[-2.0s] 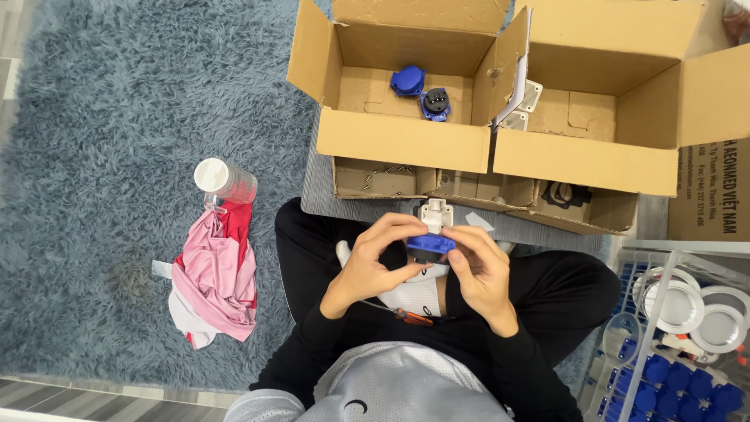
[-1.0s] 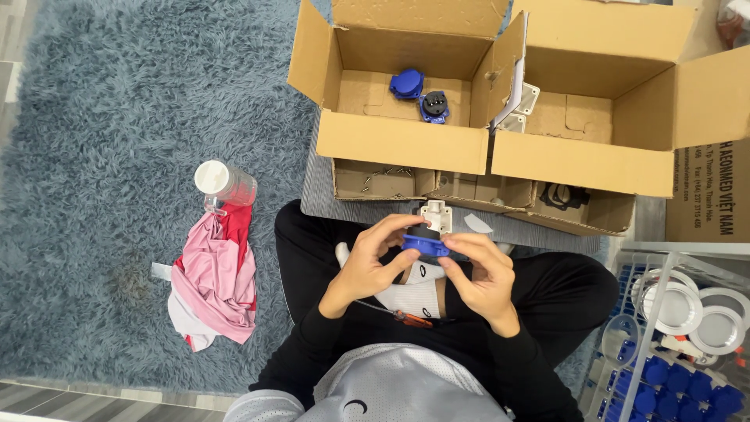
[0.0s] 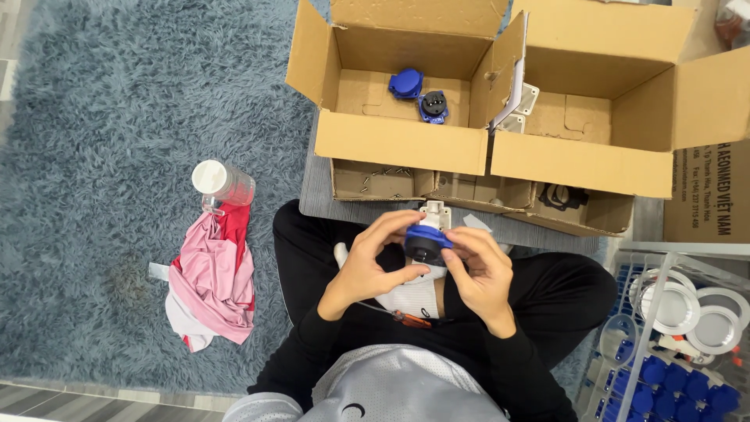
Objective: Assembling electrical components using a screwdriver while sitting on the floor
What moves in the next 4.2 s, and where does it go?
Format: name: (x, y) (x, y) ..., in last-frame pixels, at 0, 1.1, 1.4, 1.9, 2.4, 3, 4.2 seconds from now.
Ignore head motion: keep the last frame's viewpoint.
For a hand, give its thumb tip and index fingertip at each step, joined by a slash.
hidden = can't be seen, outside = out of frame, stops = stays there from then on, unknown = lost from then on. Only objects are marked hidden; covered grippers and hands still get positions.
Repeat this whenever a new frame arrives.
blue and black socket insert: (427, 245) (427, 245) (426, 246) (419, 241) (384, 92) (369, 104) (369, 104)
white square socket housing: (435, 215) (435, 215) (435, 215) (435, 215) (435, 215) (430, 218) (439, 249)
left hand: (427, 268)/(421, 219) (428, 264)/(424, 220) (425, 261)/(426, 225) (427, 262)/(425, 222) (393, 111)/(378, 76) (392, 177)/(382, 152) (440, 277)/(426, 221)
right hand: (447, 250)/(449, 231) (447, 252)/(451, 235) (441, 258)/(446, 237) (448, 255)/(447, 230) (425, 250)/(424, 235) (414, 232)/(433, 219) (421, 272)/(452, 230)

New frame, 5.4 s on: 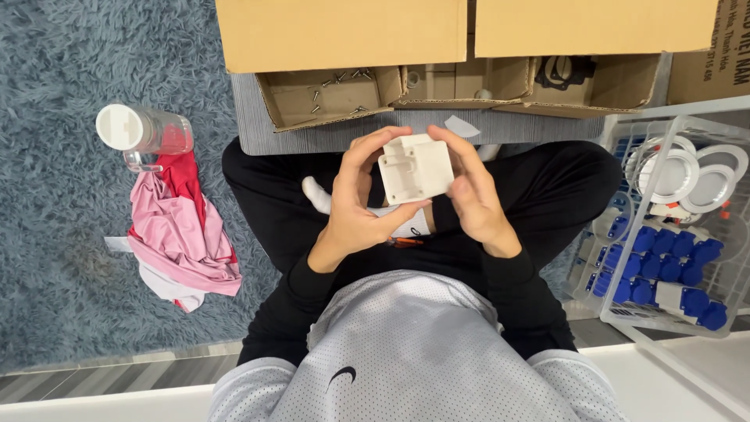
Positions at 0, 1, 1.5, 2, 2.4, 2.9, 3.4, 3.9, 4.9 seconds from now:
white square socket housing: (416, 169) (418, 169) (478, 132) outside outside outside stops
assembled white socket with blue lid: (681, 299) (681, 299) (681, 299) (681, 299) (681, 299) (681, 299) (681, 299) (677, 295) (453, 201)
left hand: (431, 200)/(392, 132) (430, 202)/(394, 136) (404, 184)/(391, 121) (404, 164)/(390, 134) (400, 162)/(391, 132) (398, 159)/(391, 136) (403, 159)/(396, 141) (403, 158)/(394, 141) (447, 224)/(465, 206)
right hand: (462, 181)/(438, 129) (452, 203)/(432, 129) (462, 181)/(502, 98) outside outside unknown

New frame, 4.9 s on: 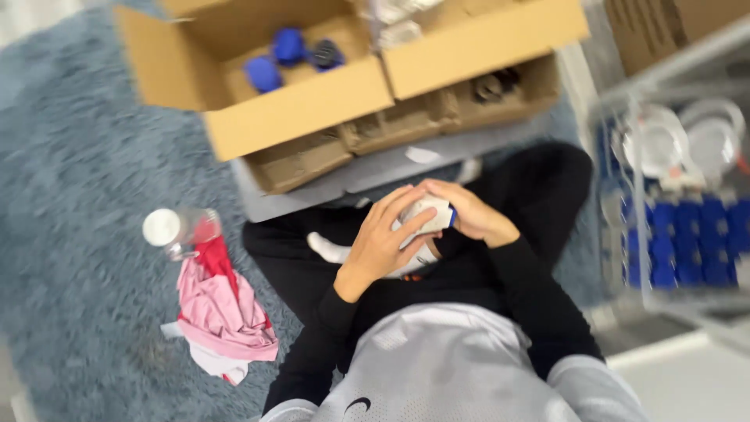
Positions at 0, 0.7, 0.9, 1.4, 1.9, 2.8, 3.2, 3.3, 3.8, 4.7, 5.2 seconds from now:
assembled white socket with blue lid: (431, 215) (379, 188) (379, 188) (379, 188) (380, 190) (385, 191) (385, 190) (384, 189) (392, 187) (377, 184) (377, 184)
small white plastic cap: hidden (367, 188) (369, 188) (369, 187) (367, 189) hidden hidden hidden (379, 161) hidden hidden
left hand: (430, 235)/(434, 213) (382, 203)/(368, 176) (370, 195)/(375, 176) (381, 185)/(368, 182) (369, 196)/(370, 185) (380, 189)/(381, 178) (383, 195)/(382, 182) (374, 196)/(382, 186) (387, 165)/(384, 165) (407, 273)/(410, 259) (411, 277)/(410, 280)
right hand: (432, 183)/(421, 194) (388, 203)/(380, 168) (385, 203)/(380, 168) (384, 204)/(381, 168) (385, 203)/(381, 167) (386, 202)/(383, 167) (386, 203)/(382, 168) (385, 203)/(382, 168) (385, 202)/(386, 168) (383, 202)/(380, 163) (425, 218)/(434, 175)

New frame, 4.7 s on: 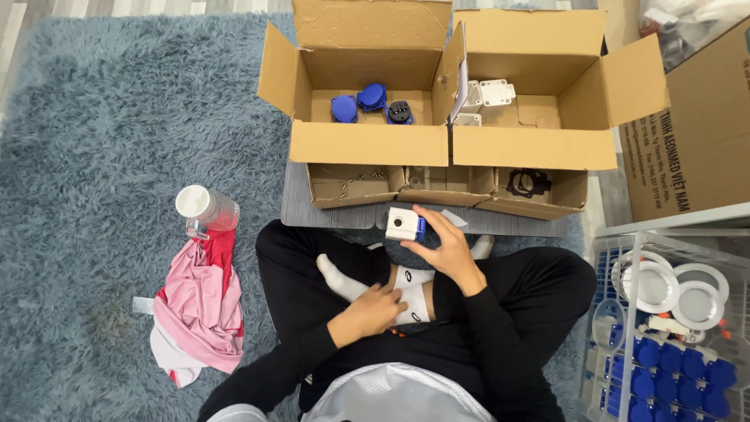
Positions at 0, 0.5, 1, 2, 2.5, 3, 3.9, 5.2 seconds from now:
orange-handled screwdriver: (395, 332) hidden hidden (493, 275) (496, 256) (492, 251) stops
left hand: (395, 322)/(402, 309) (394, 329)/(392, 332) (389, 334)/(387, 337) (408, 258)/(411, 244) (422, 239)/(419, 216) (422, 239)/(419, 217) stops
right hand: (403, 243)/(414, 208) (438, 269)/(459, 233) (432, 303)/(434, 280) (530, 282)/(526, 273) (541, 264)/(539, 256) (538, 252)/(531, 248) (526, 252)/(515, 252) (519, 249)/(513, 248)

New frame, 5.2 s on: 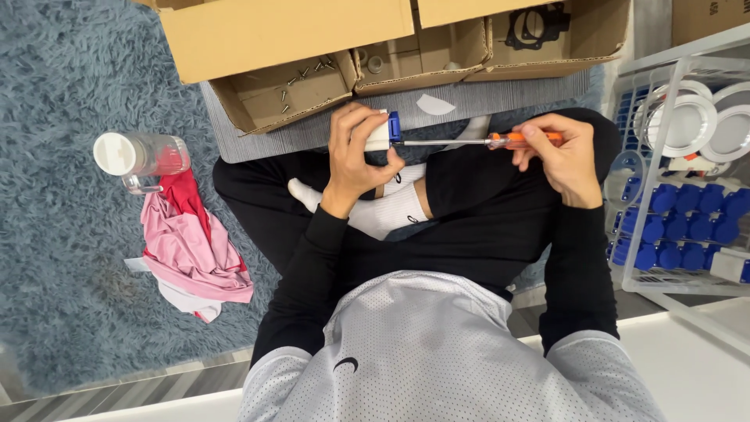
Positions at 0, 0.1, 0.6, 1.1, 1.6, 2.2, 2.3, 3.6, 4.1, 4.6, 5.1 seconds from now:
orange-handled screwdriver: (484, 142) (484, 140) (486, 138) (485, 140) (486, 139) (488, 137) (489, 137) (495, 133) (499, 134) (512, 133) (518, 123)
left hand: (392, 146)/(386, 115) (392, 146)/(386, 115) (393, 146)/(386, 116) (394, 144)/(386, 117) (395, 144)/(386, 117) (395, 144)/(386, 117) (395, 144)/(386, 117) (395, 144)/(384, 119) (401, 144)/(396, 128) (359, 118)/(357, 112) (394, 144)/(379, 113)
right hand: (526, 126)/(518, 127) (521, 131)/(521, 123) (527, 119)/(523, 110) (529, 118)/(516, 114) (528, 123)/(519, 116) (536, 117)/(524, 114) (529, 124)/(528, 112) (530, 139)/(532, 132) (535, 148)/(541, 150) (548, 146)/(556, 147) (575, 136)/(576, 124)

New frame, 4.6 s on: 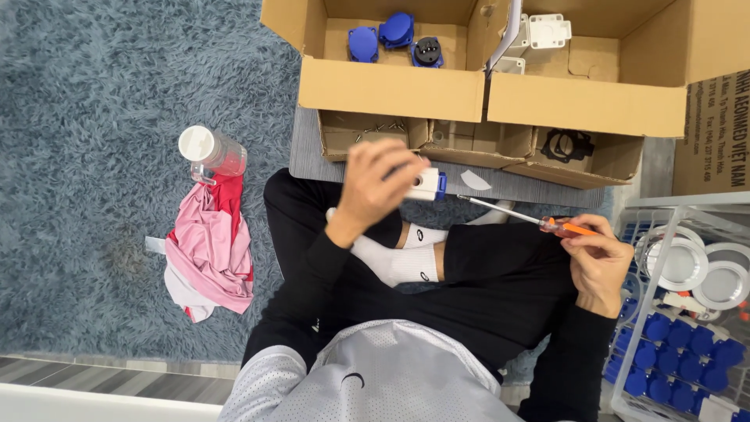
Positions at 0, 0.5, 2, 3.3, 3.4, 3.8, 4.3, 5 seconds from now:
orange-handled screwdriver: (533, 220) (541, 213) (523, 218) stops
left hand: (421, 168)/(423, 162) (442, 196)/(438, 169) (427, 189)/(439, 177) (432, 194)/(449, 177) stops
right hand: (562, 239)/(569, 241) (587, 234)/(589, 226) (575, 222)/(573, 222) (577, 219)/(565, 216) (574, 218)/(560, 219) (548, 232)/(560, 221) (558, 218)/(555, 212) (552, 225)/(553, 215)

